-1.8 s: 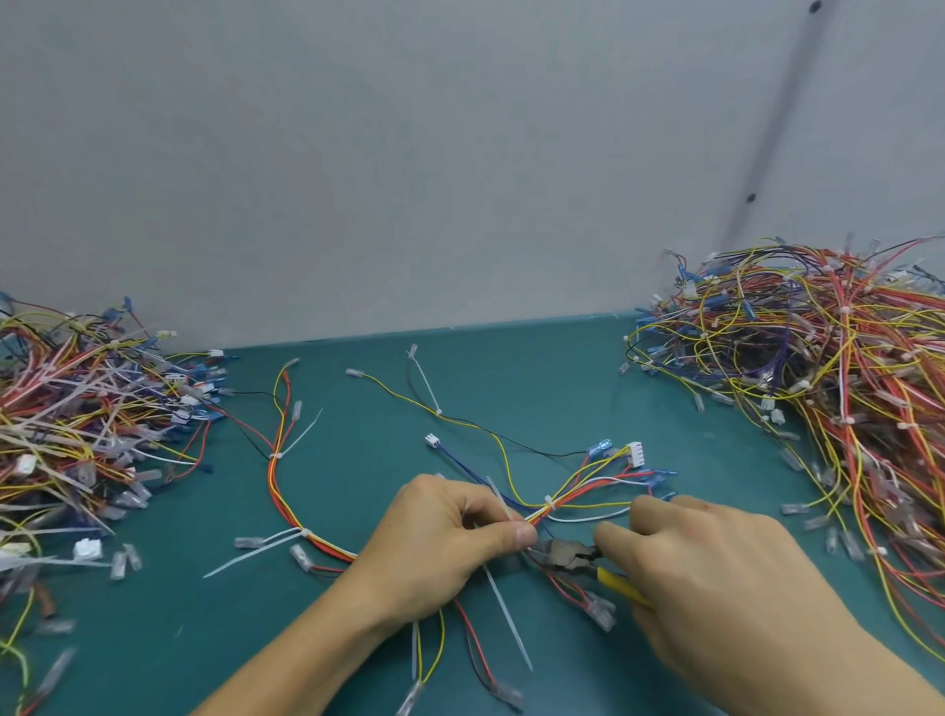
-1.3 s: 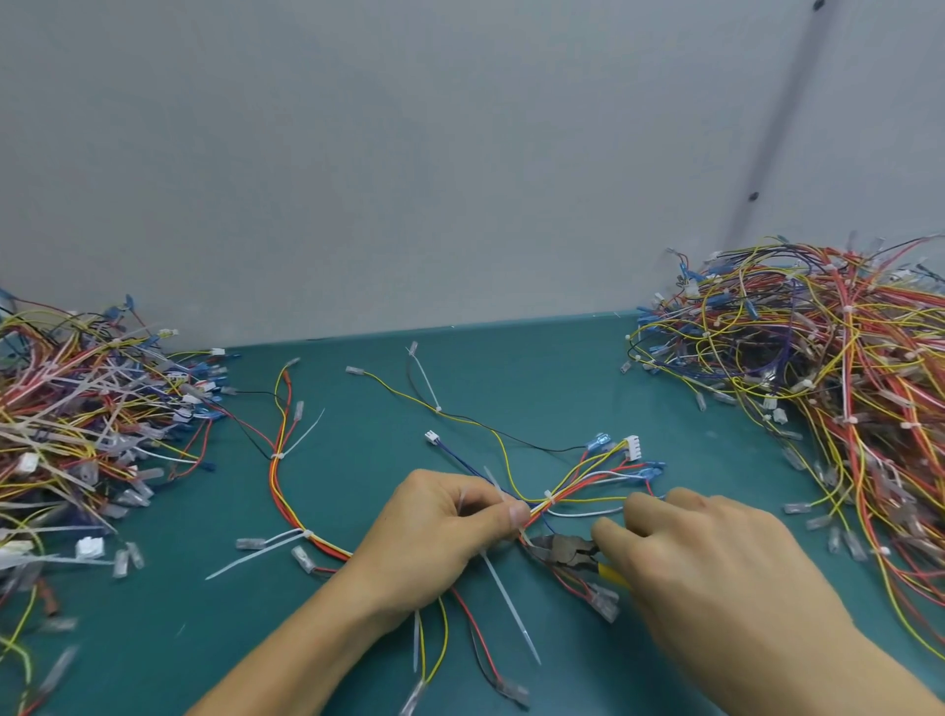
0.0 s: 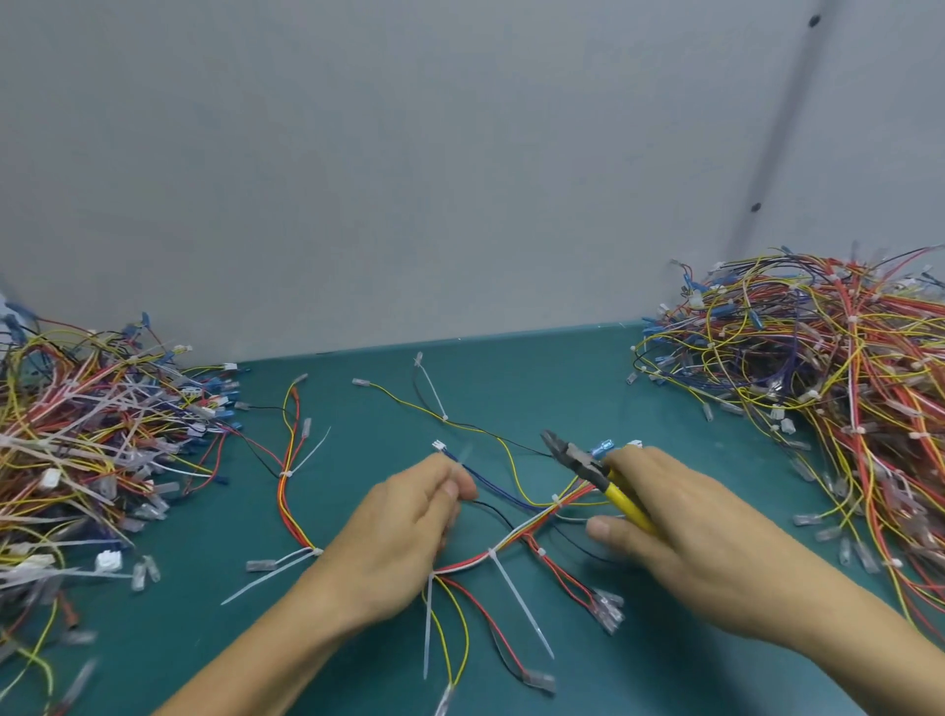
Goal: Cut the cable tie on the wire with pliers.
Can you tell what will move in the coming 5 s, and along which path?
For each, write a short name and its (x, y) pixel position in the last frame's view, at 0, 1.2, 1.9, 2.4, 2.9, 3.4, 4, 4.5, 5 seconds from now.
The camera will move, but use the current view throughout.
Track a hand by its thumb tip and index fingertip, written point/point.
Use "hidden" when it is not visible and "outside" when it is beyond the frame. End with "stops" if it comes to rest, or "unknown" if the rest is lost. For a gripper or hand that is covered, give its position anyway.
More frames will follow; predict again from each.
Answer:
yellow-handled cutting pliers: (605, 486) (559, 550) (562, 553) (563, 555) (558, 557) (553, 560) (508, 541) (513, 568) (507, 571)
bunch of white cable tie tails: (464, 461) (467, 503) (466, 507) (466, 510) (466, 510) (441, 484) (406, 576) (398, 521) (397, 516)
left hand: (450, 480)/(473, 504) (478, 524)/(470, 537) (477, 526)/(471, 540) (478, 529)/(474, 544) (478, 530)/(472, 547) (453, 476)/(459, 527) (410, 613)/(431, 582) (426, 541)/(409, 559) (422, 528)/(402, 556)
right hand: (578, 513)/(594, 490) (580, 539)/(565, 527) (580, 542)/(567, 534) (584, 547)/(571, 534) (588, 544)/(567, 541) (575, 555)/(558, 536) (531, 552)/(525, 531) (549, 579)/(529, 551) (545, 577)/(513, 549)

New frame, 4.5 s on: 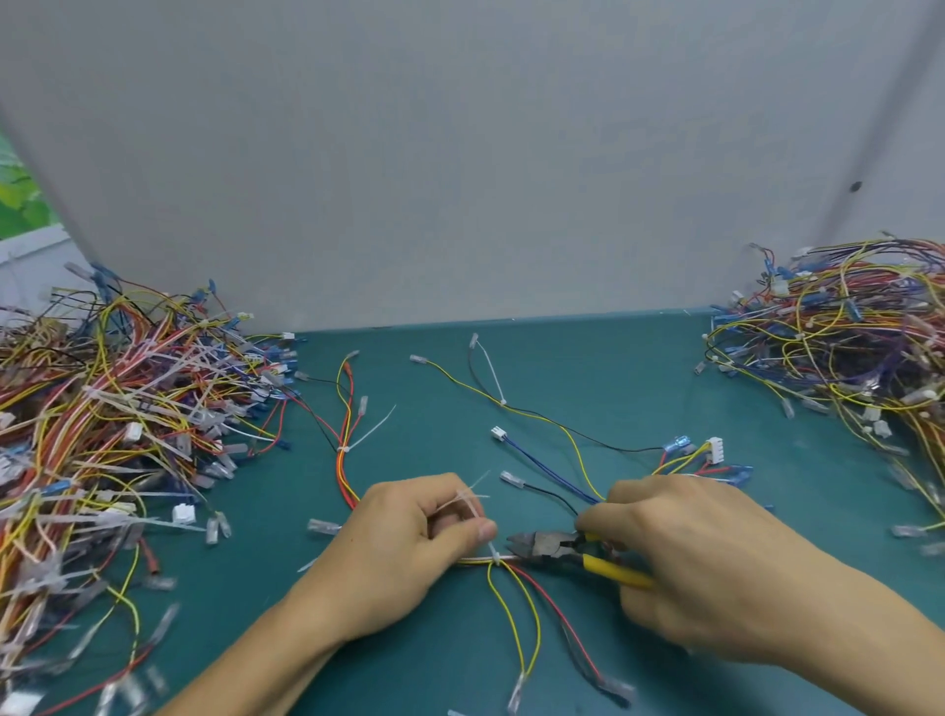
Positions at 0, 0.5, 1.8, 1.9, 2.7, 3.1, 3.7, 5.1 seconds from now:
yellow-handled cutting pliers: (585, 557) (579, 558) (569, 550) (570, 541) (653, 532) (594, 545) (530, 566) (525, 569)
multicolored wire harness: (496, 559) (493, 552) (490, 553) (492, 539) (545, 536) (576, 558) (557, 565) (554, 569)
bunch of white cable tie tails: (465, 499) (464, 493) (457, 489) (448, 481) (395, 491) (451, 526) (449, 485) (414, 435)
left hand: (494, 521)/(476, 537) (489, 508)/(468, 533) (489, 507)/(471, 525) (481, 491)/(469, 518) (399, 537)/(422, 509) (467, 533)/(455, 550) (462, 517)/(440, 531) (422, 462)/(417, 487)
right hand: (626, 571)/(601, 540) (621, 568)/(584, 536) (630, 552)/(593, 547) (629, 555)/(592, 541) (672, 545)/(648, 515) (593, 553)/(582, 513) (548, 570)/(580, 559) (552, 570)/(556, 562)

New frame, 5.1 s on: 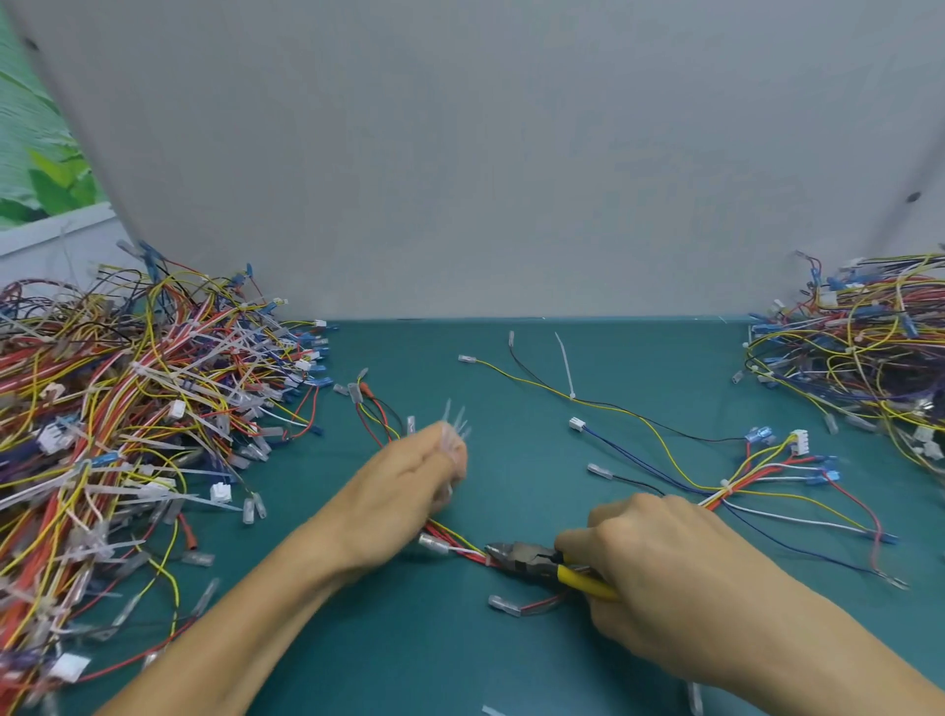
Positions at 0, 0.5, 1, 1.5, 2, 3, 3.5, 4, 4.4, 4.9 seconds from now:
yellow-handled cutting pliers: (561, 570) (550, 548) (494, 527) (492, 535) (484, 535) (487, 536) (636, 430) (619, 404) (620, 411) (614, 413)
multicolored wire harness: (591, 571) (574, 572) (619, 614) (612, 615) (613, 617) (609, 615) (646, 597) stops
bunch of white cable tie tails: (453, 428) (398, 423) (432, 452) (431, 455) (433, 456) (431, 446) (483, 321) (564, 343) (575, 357) (571, 355)
left hand: (460, 456)/(454, 480) (391, 454)/(414, 447) (454, 474)/(449, 494) (456, 475)/(443, 496) (457, 478)/(437, 497) (449, 472)/(434, 496) (467, 349)/(486, 371) (568, 382)/(568, 371) (577, 393)/(579, 390) (574, 390)/(565, 395)
right hand: (589, 573)/(593, 565) (553, 560)/(544, 517) (499, 539)/(548, 532) (509, 546)/(554, 543) (501, 533)/(539, 541) (513, 537)/(535, 548) (633, 434)/(674, 430) (631, 405)/(656, 398) (633, 416)/(659, 409) (628, 419)/(654, 414)

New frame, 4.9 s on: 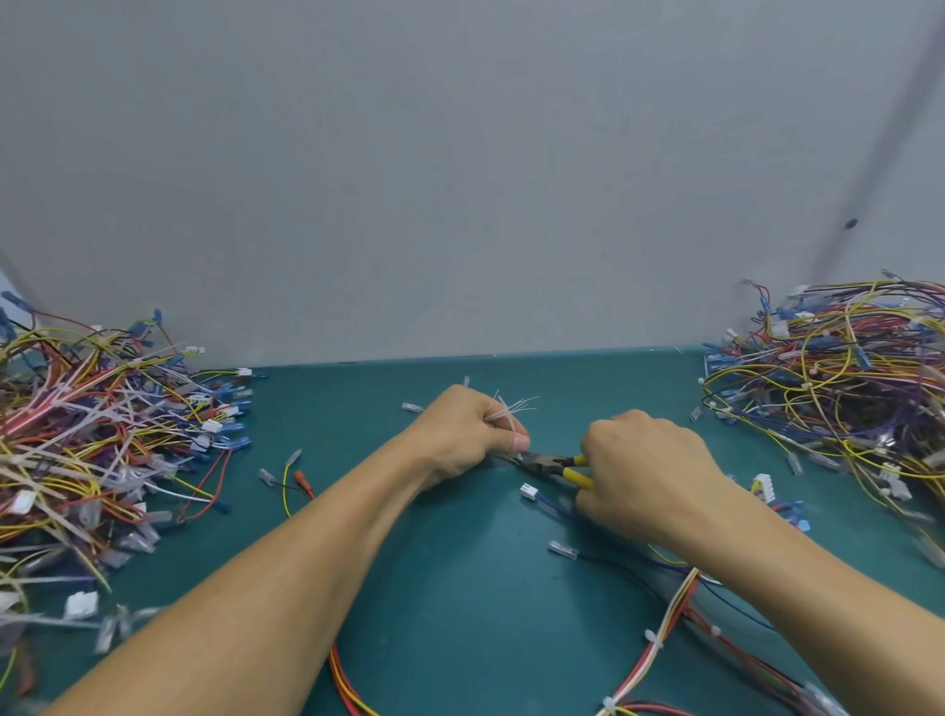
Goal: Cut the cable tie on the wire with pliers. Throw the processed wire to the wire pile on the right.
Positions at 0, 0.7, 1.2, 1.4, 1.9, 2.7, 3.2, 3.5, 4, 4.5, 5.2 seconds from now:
yellow-handled cutting pliers: (565, 468) (563, 467) (563, 470) (564, 471) (586, 463) outside (632, 614) (669, 548) (669, 428) (654, 434) (701, 403)
multicolored wire harness: (610, 703) (610, 704) (610, 703) (609, 703) outside outside outside (600, 696) (592, 588) (565, 593) (549, 528)
bunch of white cable tie tails: (511, 409) (509, 410) (508, 409) (509, 409) (483, 395) outside hidden hidden hidden hidden hidden
left hand: (524, 440)/(515, 445) (523, 441)/(515, 446) (523, 441)/(512, 445) (522, 440)/(510, 446) (487, 405)/(488, 442) outside outside (388, 613)/(312, 649) (369, 488)/(373, 468) (368, 439)/(381, 406) (485, 411)/(502, 394)
right hand: (582, 473)/(609, 469) (575, 478)/(607, 472) (589, 471)/(606, 469) (588, 470)/(597, 465) (601, 476)/(614, 471) outside (622, 638)/(661, 640) (636, 543)/(709, 548) (642, 453)/(672, 459) (581, 450)/(584, 418) (609, 398)/(640, 373)

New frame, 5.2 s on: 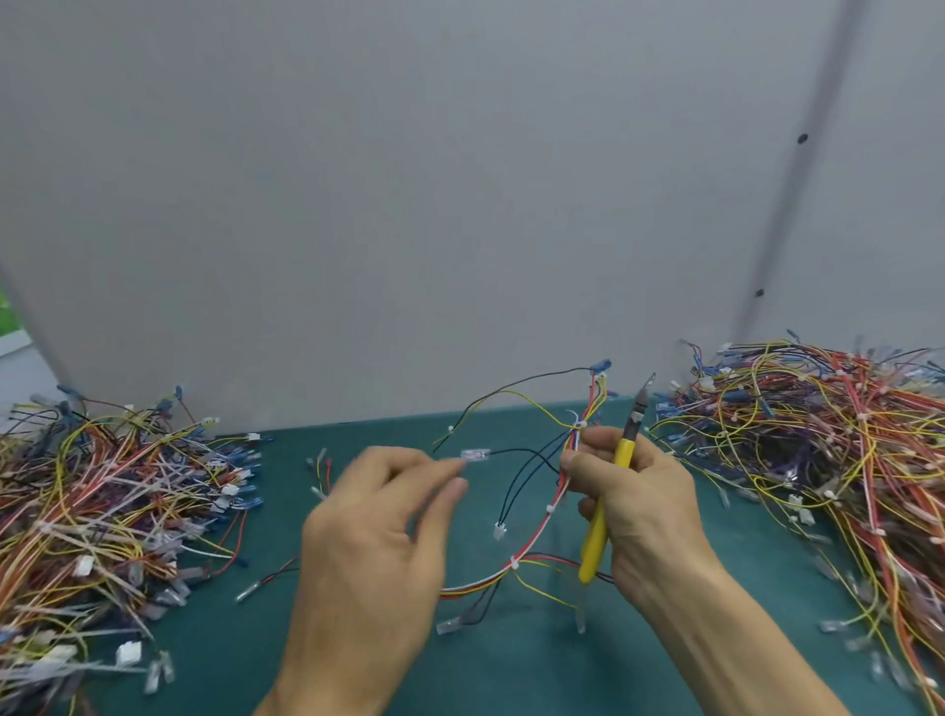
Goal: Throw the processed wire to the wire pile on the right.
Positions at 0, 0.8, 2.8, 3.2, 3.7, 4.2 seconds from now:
yellow-handled cutting pliers: (622, 458) (648, 423) (888, 329) (885, 337) hidden hidden
multicolored wire harness: (514, 562) (446, 481) outside (929, 419) (900, 465) hidden
left hand: (456, 476)/(468, 463) (438, 375)/(443, 372) (426, 605)/(436, 600) (436, 610)/(446, 602) unknown
right hand: (556, 456)/(577, 435) (591, 422)/(573, 401) (872, 317)/(876, 316) (889, 342)/(891, 349) unknown

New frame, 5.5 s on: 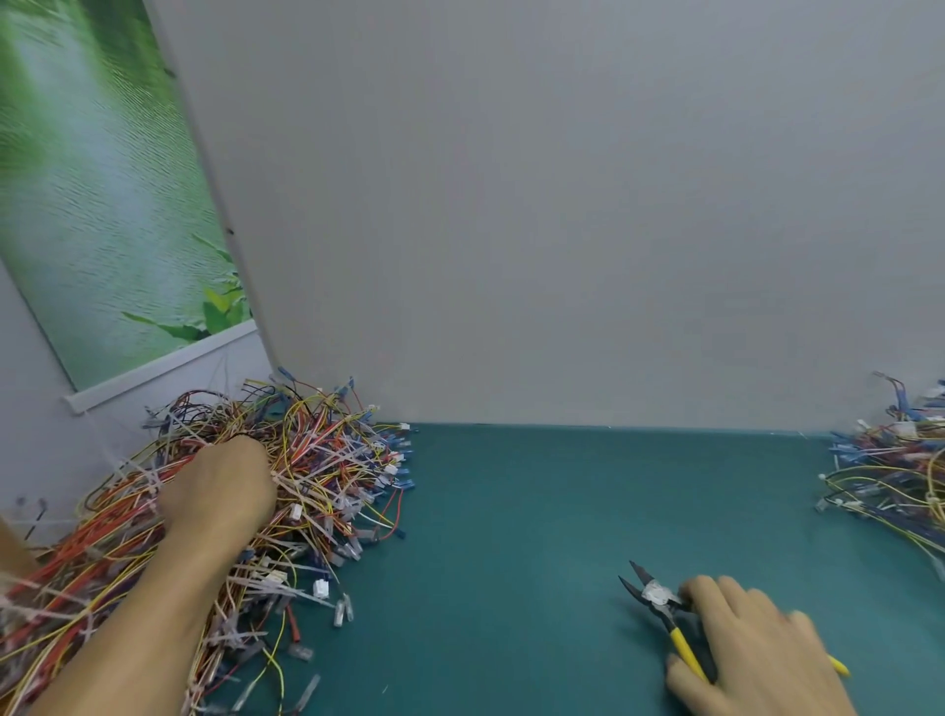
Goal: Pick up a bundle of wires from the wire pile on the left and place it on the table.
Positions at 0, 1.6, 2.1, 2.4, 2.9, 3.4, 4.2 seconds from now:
yellow-handled cutting pliers: (684, 624) (681, 629) (681, 624) (680, 627) (894, 479) (886, 502) outside
multicolored wire harness: hidden (238, 494) (330, 506) (393, 514) (515, 529) (674, 634) (759, 558)
left hand: (244, 488)/(259, 486) (320, 391)/(313, 412) unknown
right hand: (648, 641)/(658, 592) (651, 643)/(658, 594) (653, 640)/(659, 595) (659, 644)/(664, 599) (821, 460)/(827, 479) (783, 485)/(817, 489) outside

